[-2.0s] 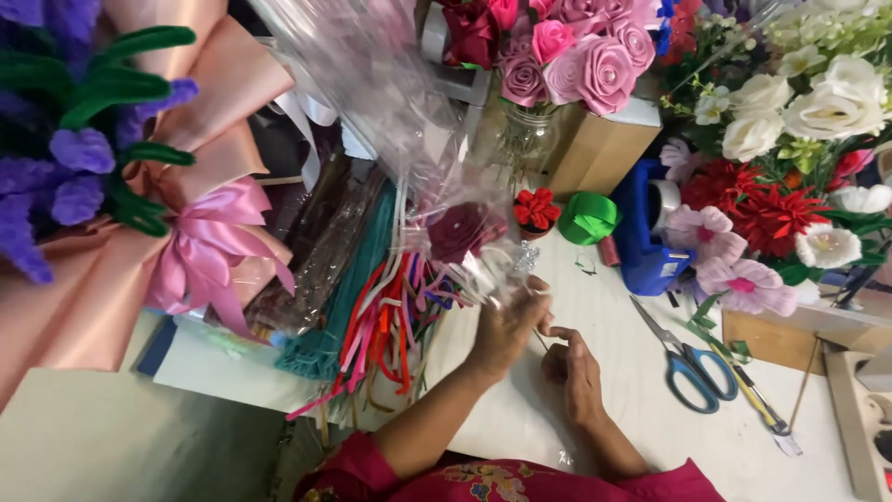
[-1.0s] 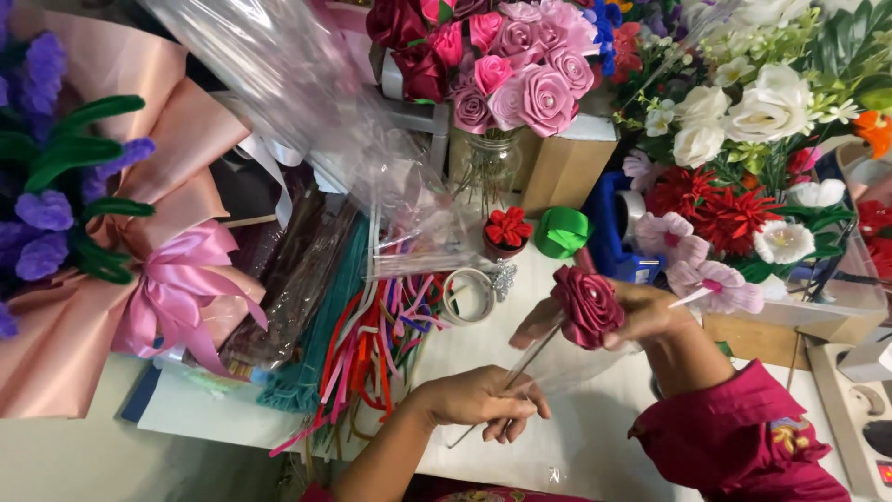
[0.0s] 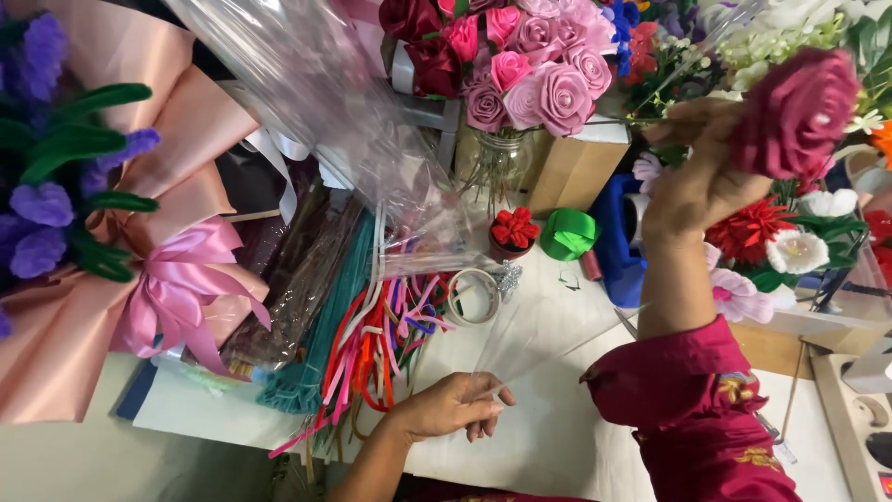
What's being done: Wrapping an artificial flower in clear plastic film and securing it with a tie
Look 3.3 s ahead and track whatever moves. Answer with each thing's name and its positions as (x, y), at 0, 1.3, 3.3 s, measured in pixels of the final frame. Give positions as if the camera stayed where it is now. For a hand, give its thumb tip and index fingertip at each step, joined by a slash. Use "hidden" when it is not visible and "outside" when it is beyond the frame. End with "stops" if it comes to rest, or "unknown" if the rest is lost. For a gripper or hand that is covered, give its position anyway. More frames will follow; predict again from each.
open burgundy satin rose with pearl center: (797, 112) (562, 129) (561, 139)
clear plastic cone flower sleeve: (537, 328) (526, 315) (462, 306)
left hand: (499, 406)/(510, 408) (501, 407)/(511, 403) (478, 387)/(488, 372)
right hand: (730, 120)/(698, 114) (577, 78)/(613, 62) (594, 192)/(568, 169)

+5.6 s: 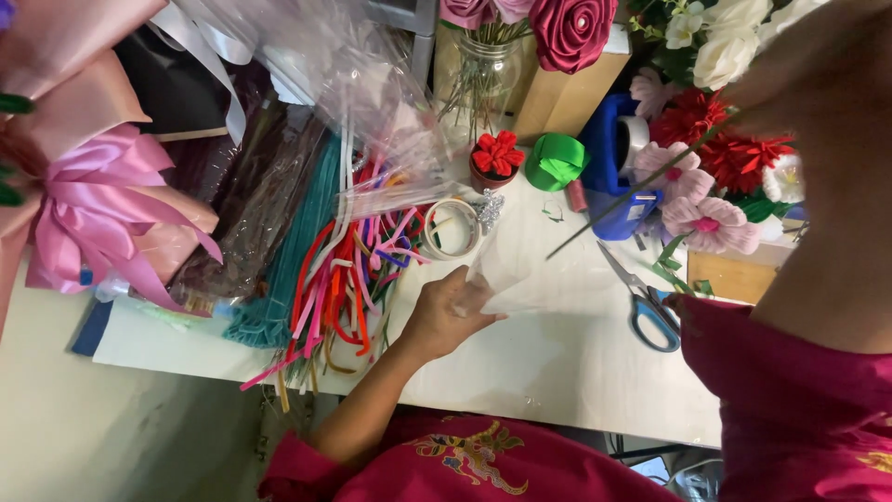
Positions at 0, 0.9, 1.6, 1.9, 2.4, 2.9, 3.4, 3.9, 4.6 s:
burgundy satin rosebud with green leaves and wire stem: (704, 139) (681, 24) (486, 138) (501, 177) (585, 139) (531, 189) (445, 167) (420, 170) (452, 195)
clear plastic cone flower sleeve: (530, 265) (538, 222) (540, 191) (510, 234) (515, 221) (524, 201) (441, 154) (410, 156) (442, 174)
left hand: (502, 317)/(478, 298) (529, 283)/(486, 284) (524, 274)/(499, 271) (526, 285)/(473, 292) (527, 299)/(510, 288) (525, 286)/(496, 282) (507, 235)/(498, 237) (505, 244)/(495, 229) (529, 277)/(519, 251)
right hand: (879, 82)/(795, 68) (652, 169)/(614, 113) (723, 115)/(713, 73) (550, 249)/(467, 113) (583, 131)/(566, 123) (590, 119)/(567, 120) (487, 296)/(479, 277) (496, 281)/(482, 293) (494, 310)/(493, 325)

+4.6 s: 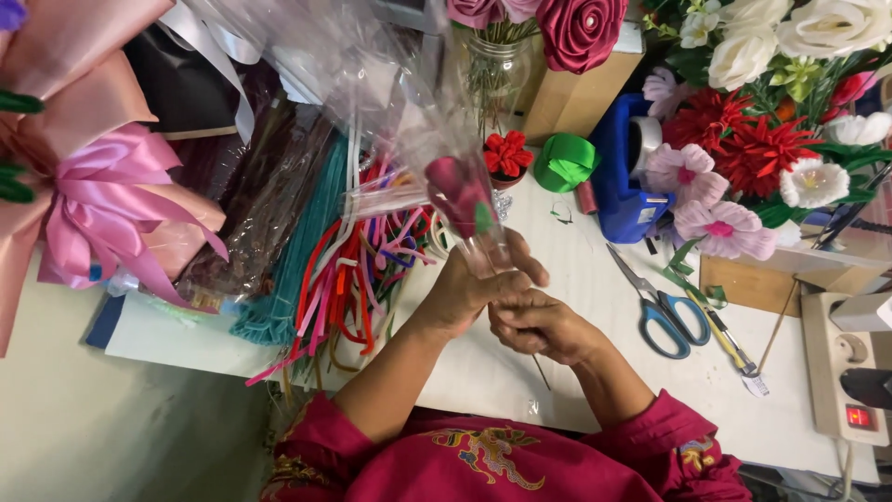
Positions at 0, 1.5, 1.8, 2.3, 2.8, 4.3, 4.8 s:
burgundy satin rosebud with green leaves and wire stem: (461, 195) (470, 222) (458, 240) (465, 231) (450, 231) (452, 253) (448, 246)
clear plastic cone flower sleeve: (452, 174) (451, 193) (433, 217) (447, 207) (431, 212) (425, 235) (423, 231)
left hand: (537, 280)/(528, 253) (534, 278)/(517, 245) (533, 274)/(517, 255) (534, 288)/(523, 256) (521, 267)/(505, 252) (527, 288)/(506, 269) (528, 272)/(501, 259)
right hand: (501, 312)/(500, 327) (496, 307)/(502, 326) (501, 303)/(502, 302) (493, 322)/(507, 334) (497, 299)/(516, 313) (495, 299)/(505, 300) (491, 292)/(511, 300)

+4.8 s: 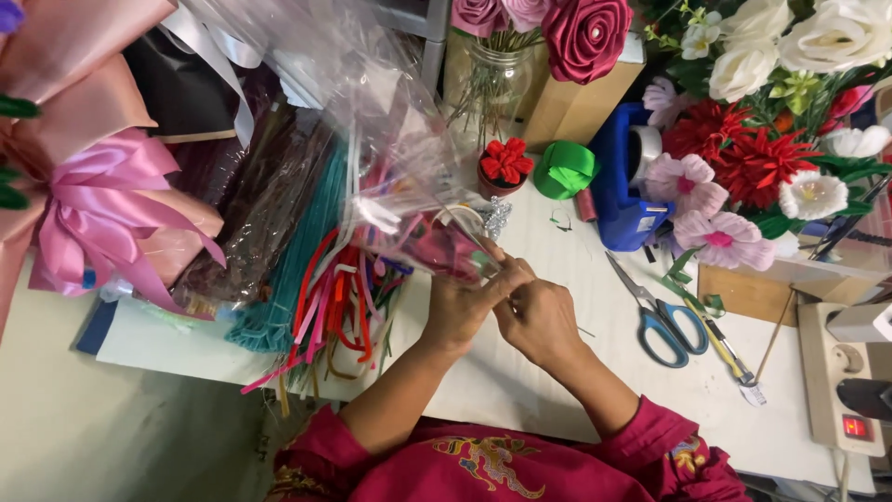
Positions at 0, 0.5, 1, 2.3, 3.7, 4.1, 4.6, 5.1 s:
burgundy satin rosebud with green leaves and wire stem: (449, 250) (438, 239) (457, 248) (453, 236) (400, 201) (459, 233) (407, 237) (444, 233)
clear plastic cone flower sleeve: (424, 234) (421, 222) (439, 225) (436, 211) (412, 201) (446, 215) (411, 238) (434, 227)
left hand: (530, 277)/(502, 264) (510, 255)/(500, 255) (535, 289)/(527, 273) (526, 288)/(507, 269) (516, 264)/(507, 261) (521, 268)/(520, 266) (497, 253)/(490, 256) (534, 269)/(526, 256)
right hand: (491, 296)/(511, 305) (497, 308)/(491, 297) (489, 319)/(483, 318) (488, 307)/(505, 331) (517, 309)/(501, 277) (510, 322)/(500, 321) (550, 321)/(538, 306) (522, 319)/(517, 305)

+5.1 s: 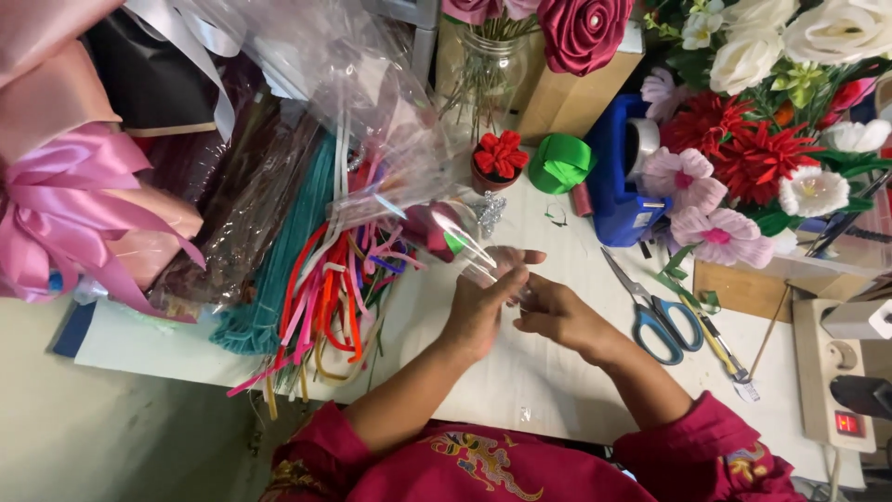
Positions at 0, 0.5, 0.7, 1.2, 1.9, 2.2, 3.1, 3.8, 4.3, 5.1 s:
burgundy satin rosebud with green leaves and wire stem: (435, 230) (455, 240) (433, 238) (444, 233) (438, 242) (443, 238) (461, 229) (441, 234) (424, 242) (407, 236)
clear plastic cone flower sleeve: (425, 223) (437, 222) (420, 226) (430, 221) (422, 229) (424, 225) (446, 208) (427, 220) (410, 230) (399, 225)
left hand: (527, 267)/(519, 253) (539, 289)/(529, 258) (529, 262)/(511, 250) (529, 271)/(507, 263) (525, 273)/(508, 266) (527, 270)/(501, 261) (542, 277)/(525, 261) (518, 265)/(495, 256) (522, 268)/(503, 256) (509, 268)/(494, 252)
right hand: (515, 317)/(511, 302) (513, 321)/(527, 325) (521, 294)/(536, 294) (511, 308)/(515, 316) (499, 300)/(521, 313) (497, 296)/(530, 306) (495, 303)/(505, 303) (498, 308)/(519, 320) (503, 296)/(518, 300) (506, 301)/(534, 318)

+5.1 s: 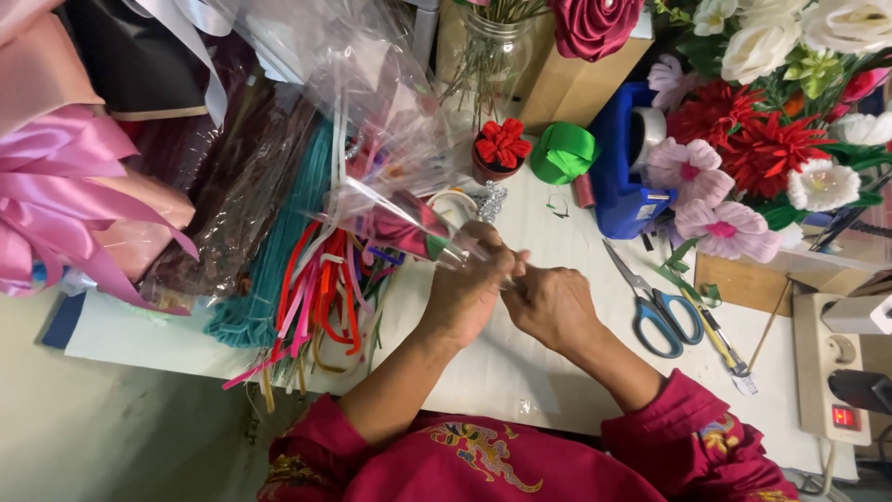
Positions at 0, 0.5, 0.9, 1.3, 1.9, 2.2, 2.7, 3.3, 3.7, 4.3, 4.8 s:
burgundy satin rosebud with green leaves and wire stem: (407, 226) (422, 216) (418, 200) (381, 182) (385, 171) (388, 175) (408, 172) (428, 183) (454, 182) (435, 197) (397, 194)
clear plastic cone flower sleeve: (399, 215) (409, 199) (406, 186) (381, 179) (385, 167) (388, 170) (401, 162) (421, 168) (443, 164) (425, 180) (395, 187)
left hand: (513, 259)/(497, 243) (517, 264)/(497, 250) (516, 250)/(499, 249) (483, 219)/(472, 224) (494, 244)/(480, 232) (492, 244)/(477, 236) (505, 249)/(496, 241) (528, 255)/(514, 241) (534, 253)/(531, 262) (547, 269)/(536, 260) (508, 239)/(504, 233)
right hand: (508, 293)/(536, 310) (499, 310)/(527, 325) (491, 318)/(520, 320) (508, 279)/(495, 313) (500, 288)/(510, 319) (498, 296)/(503, 317) (507, 283)/(512, 326) (509, 292)/(508, 317) (517, 310)/(512, 322) (506, 312)/(515, 330) (510, 287)/(505, 314)

